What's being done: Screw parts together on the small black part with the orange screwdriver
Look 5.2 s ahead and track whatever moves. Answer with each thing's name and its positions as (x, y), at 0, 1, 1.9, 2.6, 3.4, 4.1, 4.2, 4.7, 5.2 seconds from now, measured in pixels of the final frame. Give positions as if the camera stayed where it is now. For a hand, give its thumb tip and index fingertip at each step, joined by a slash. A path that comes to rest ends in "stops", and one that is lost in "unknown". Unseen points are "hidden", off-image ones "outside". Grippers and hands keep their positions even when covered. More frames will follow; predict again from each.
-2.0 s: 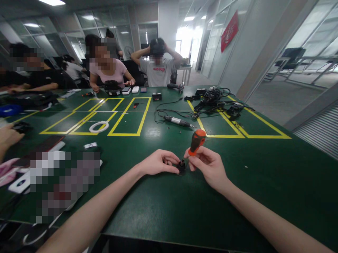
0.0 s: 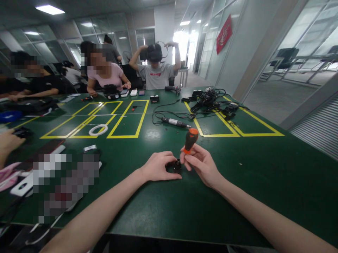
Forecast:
orange and black screwdriver: (189, 144) (191, 143) (189, 143) (189, 144) (180, 140) (177, 144) (175, 142) (170, 138) (173, 142)
small black part: (175, 167) (175, 167) (175, 164) (177, 164) (181, 163) (187, 170) (185, 168) (180, 167) (181, 167)
left hand: (182, 179)/(175, 167) (181, 175)/(173, 170) (178, 172)/(176, 165) (178, 170)/(178, 160) (189, 146)/(199, 123) (183, 149)/(186, 141) (178, 144)/(188, 136) (174, 137)/(190, 130) (180, 140)/(196, 129)
right hand: (184, 156)/(183, 155) (184, 153)/(182, 154) (184, 153)/(182, 159) (182, 154)/(178, 162) (179, 169)/(176, 163) (179, 171)/(177, 167) (179, 170)/(178, 167) (176, 173)/(175, 166) (177, 171)/(180, 168)

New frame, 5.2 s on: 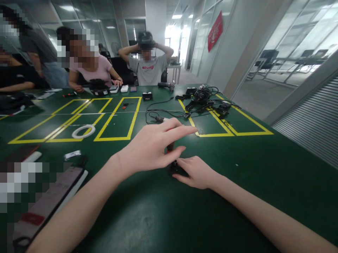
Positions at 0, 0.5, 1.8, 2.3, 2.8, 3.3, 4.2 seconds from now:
right hand: (173, 174)/(176, 171) (173, 176)/(177, 173) (171, 177)/(180, 174) stops

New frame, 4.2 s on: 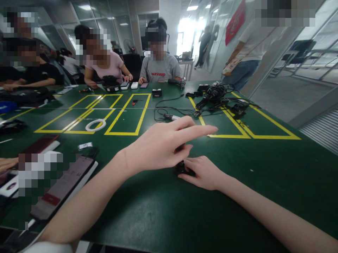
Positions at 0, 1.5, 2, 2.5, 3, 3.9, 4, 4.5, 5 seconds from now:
orange and black screwdriver: (181, 146) (178, 143) (178, 144) (178, 143) (180, 142) (180, 139) (180, 142) (179, 142) (180, 146)
left hand: (186, 144)/(213, 132) (190, 128)/(194, 128) (189, 129)/(196, 127) (190, 132)/(196, 121) (186, 124)/(196, 115) (188, 121)/(186, 131) (188, 124)/(188, 128) (187, 123)/(185, 130) (192, 131)/(186, 137)

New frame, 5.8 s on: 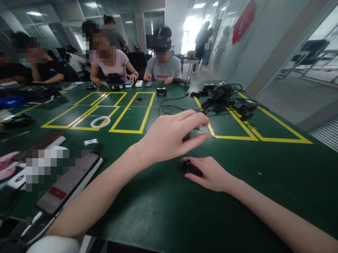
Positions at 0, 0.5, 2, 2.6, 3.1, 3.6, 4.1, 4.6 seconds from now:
orange and black screwdriver: (186, 138) (188, 149) (195, 135) (194, 132) (190, 147) (187, 143) (187, 145) (186, 146)
left hand: (207, 135)/(205, 129) (208, 150)/(217, 134) (201, 140)/(228, 130) (196, 141)/(232, 128) (196, 145)/(235, 129) (192, 148)/(229, 125) (188, 147)/(230, 124) (187, 150)/(224, 133)
right hand: (184, 173)/(180, 164) (184, 173)/(184, 169) (184, 172)/(187, 171) (184, 173)/(187, 171) stops

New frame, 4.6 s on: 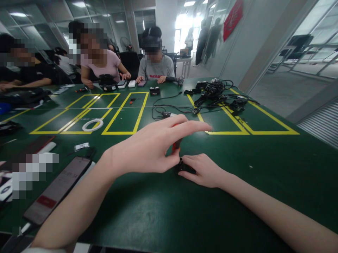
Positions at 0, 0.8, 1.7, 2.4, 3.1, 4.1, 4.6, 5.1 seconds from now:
orange and black screwdriver: (176, 145) (178, 143) (178, 141) (183, 141) (180, 140) stops
left hand: (178, 149)/(212, 130) (180, 145)/(210, 129) (180, 143)/(215, 125) (183, 144)/(214, 122) (185, 143)/(206, 120) (185, 148)/(193, 134) (180, 147)/(197, 128) (181, 147)/(202, 125)

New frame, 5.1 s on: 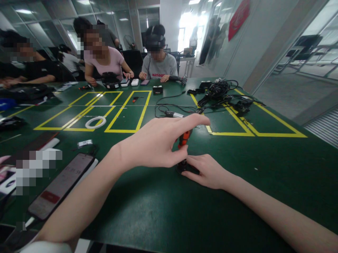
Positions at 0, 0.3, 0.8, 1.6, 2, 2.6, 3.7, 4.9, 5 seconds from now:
left hand: (185, 147)/(208, 124) (186, 143)/(202, 127) (184, 144)/(203, 128) (187, 144)/(206, 123) (188, 141)/(205, 125) (191, 145)/(200, 130) (186, 142)/(193, 135) (189, 143)/(197, 136) (192, 142)/(196, 136)

